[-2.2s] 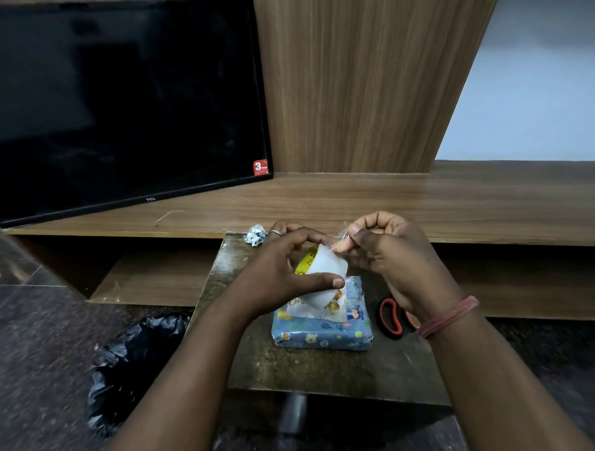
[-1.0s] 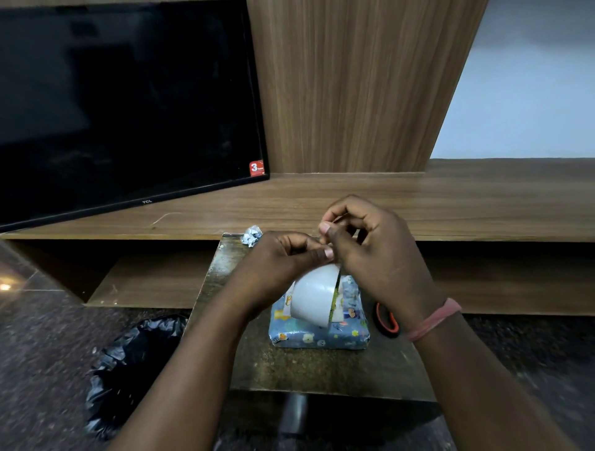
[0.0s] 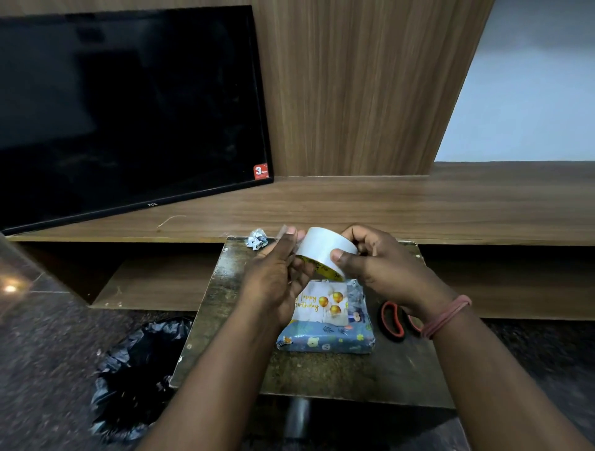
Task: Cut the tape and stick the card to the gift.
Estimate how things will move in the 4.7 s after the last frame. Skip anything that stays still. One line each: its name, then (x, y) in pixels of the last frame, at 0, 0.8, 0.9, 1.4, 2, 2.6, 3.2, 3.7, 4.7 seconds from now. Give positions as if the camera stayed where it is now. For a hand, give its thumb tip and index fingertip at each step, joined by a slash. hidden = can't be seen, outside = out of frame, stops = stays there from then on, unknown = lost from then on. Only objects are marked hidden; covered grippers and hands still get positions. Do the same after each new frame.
roll of clear tape with yellow core: (325, 252) (320, 255) (320, 256) (324, 256) (318, 254) (307, 245) (301, 229) (293, 216) (312, 205)
black and orange scissors: (396, 314) (396, 314) (396, 314) (396, 314) (398, 292) (399, 290) (344, 215) (306, 237) (312, 210)
left hand: (294, 233)/(303, 237) (292, 228)/(300, 233) (290, 228)/(297, 232) (288, 222)/(299, 222) (283, 217)/(297, 220) (262, 227)/(277, 223) (257, 220)/(268, 216) (250, 211)/(261, 204) (274, 201)/(285, 194)
right hand: (331, 253)/(335, 255) (325, 257)/(331, 265) (324, 256)/(331, 264) (330, 256)/(333, 262) (389, 288)/(394, 294) (402, 295)/(406, 299) (337, 246)/(333, 253) (320, 233)/(299, 282) (333, 201)/(295, 249)

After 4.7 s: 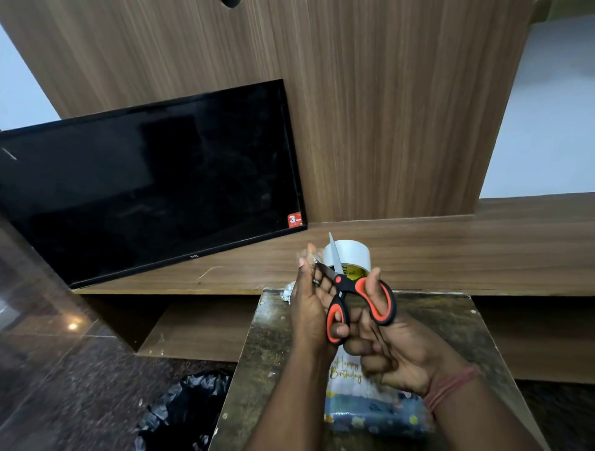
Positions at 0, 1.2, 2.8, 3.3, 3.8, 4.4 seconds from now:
roll of clear tape with yellow core: (348, 261) (350, 264) (363, 305) (380, 330) (378, 335) (361, 329)
black and orange scissors: (349, 289) (346, 291) hidden (449, 405) stops
small strip of clear tape: hidden hidden (321, 267) (347, 272) (351, 276) (328, 279)
left hand: (308, 259)/(319, 250) (310, 259)/(325, 256) (305, 271)/(327, 259) (327, 269)/(350, 261) (330, 273)/(358, 266) (312, 279)/(334, 274)
right hand: (370, 265)/(332, 316) (361, 274)/(334, 313) unknown

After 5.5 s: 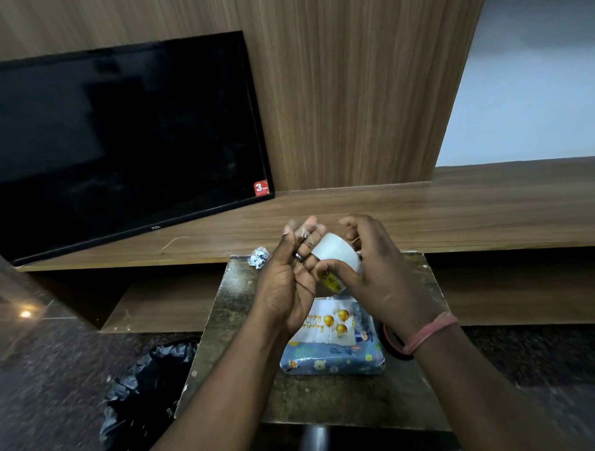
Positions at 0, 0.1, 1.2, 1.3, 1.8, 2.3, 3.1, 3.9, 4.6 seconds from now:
roll of clear tape with yellow core: (336, 261) (332, 259) (408, 269) stops
white Happy Birthday card: (326, 323) (326, 323) (326, 323) (326, 323) (326, 323) (328, 324) (328, 324) (330, 333) (338, 337)
small strip of clear tape: (305, 232) (298, 230) (314, 248) (321, 251) (334, 257) (372, 272) (348, 291) (340, 331) (327, 317)
left hand: (289, 231)/(300, 225) (283, 230)/(302, 223) (309, 243)/(328, 240) (314, 246)/(335, 243) (324, 244)/(338, 266) (319, 315)/(304, 294) (304, 333)/(300, 303) (321, 349)/(322, 334) (321, 319)/(322, 332)
right hand: (323, 257)/(339, 223) (345, 240)/(352, 221) (357, 262)/(361, 269) (335, 257)/(333, 261) (335, 266)/(333, 267) (371, 275)/(369, 277) (354, 302)/(353, 301) (336, 327)/(336, 325) (336, 313)/(332, 315)

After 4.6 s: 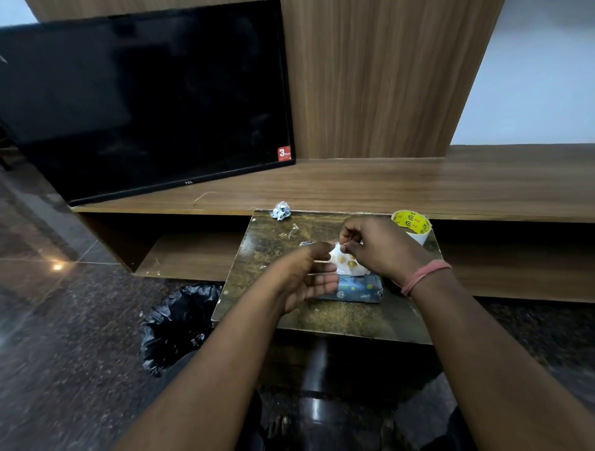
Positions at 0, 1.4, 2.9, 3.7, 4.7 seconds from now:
white Happy Birthday card: (347, 261) (345, 262) (331, 258) stops
left hand: (334, 249)/(333, 261) (328, 242)/(323, 261) (333, 282)/(308, 284) (335, 284)/(322, 290) (333, 282)/(305, 293)
right hand: (347, 247)/(343, 247) (337, 249)/(313, 220) (333, 263)/(331, 249) (334, 265)/(334, 257) (334, 276)/(331, 269)

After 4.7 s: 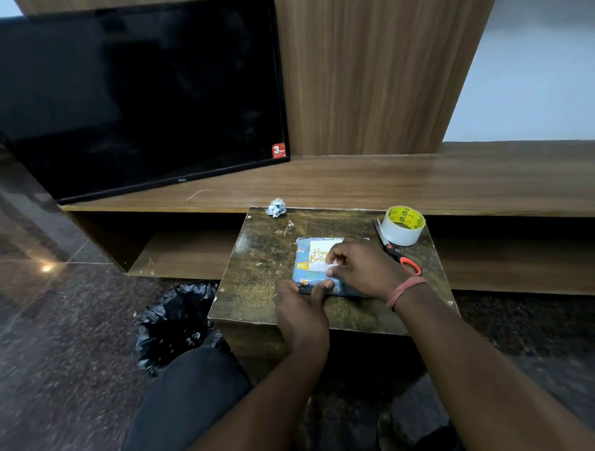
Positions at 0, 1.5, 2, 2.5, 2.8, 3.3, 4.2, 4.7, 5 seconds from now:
gift in blue patterned wrapping: (333, 268) (336, 229) (338, 220) (341, 225) (337, 228) (330, 228) (341, 218) (334, 267) (333, 267)
white Happy Birthday card: (327, 256) (335, 228) (336, 230) hidden hidden hidden (342, 213) (334, 255) (334, 254)
left hand: (330, 277)/(302, 289) (307, 219)/(301, 226) (309, 225)/(304, 212) (311, 194)/(316, 211) (301, 230)/(297, 208) (279, 203)/(311, 215) (301, 205)/(316, 203) (300, 252)/(304, 258) (300, 253)/(300, 257)
right hand: (331, 271)/(328, 265) (370, 234)/(377, 224) (368, 237)/(378, 223) (356, 211)/(381, 213) (371, 220)/(369, 215) (362, 243)/(353, 209) (374, 218)/(366, 204) (362, 259)/(365, 272) (365, 258)/(365, 265)

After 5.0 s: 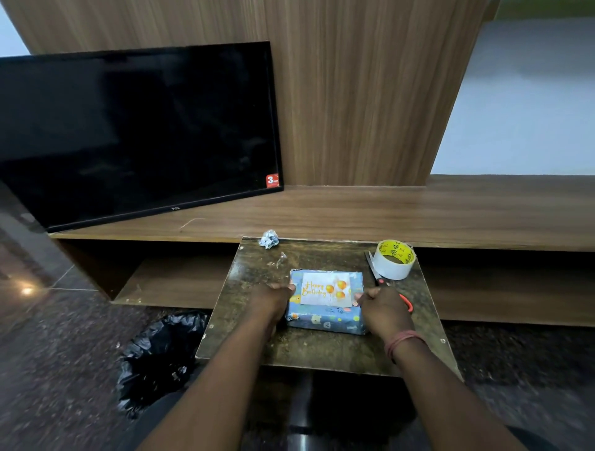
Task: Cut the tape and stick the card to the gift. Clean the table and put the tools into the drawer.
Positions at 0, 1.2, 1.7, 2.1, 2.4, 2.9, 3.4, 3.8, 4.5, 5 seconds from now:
white Happy Birthday card: (326, 288) (325, 289) (312, 281) stops
crumpled ball of wrapping paper: (270, 239) (270, 239) (268, 237) (265, 237) (256, 249) (239, 255) (251, 255) (251, 258) (233, 262) (232, 263)
left hand: (291, 288)/(292, 293) (296, 288)/(286, 280) (265, 242)/(259, 223) (269, 245)/(266, 237) (257, 254)/(259, 249) (241, 260)/(241, 250) (252, 256)/(249, 254) (248, 262)/(253, 244) (229, 261)/(233, 254) (231, 258)/(235, 252)
right hand: (357, 293)/(357, 300) (366, 299)/(359, 284) (308, 237)/(299, 238) (276, 241)/(274, 228) (261, 248)/(262, 244) (285, 256)/(283, 255) (284, 256)/(284, 260) (268, 252)/(266, 251) (275, 292)/(272, 288) (273, 287)/(273, 290)

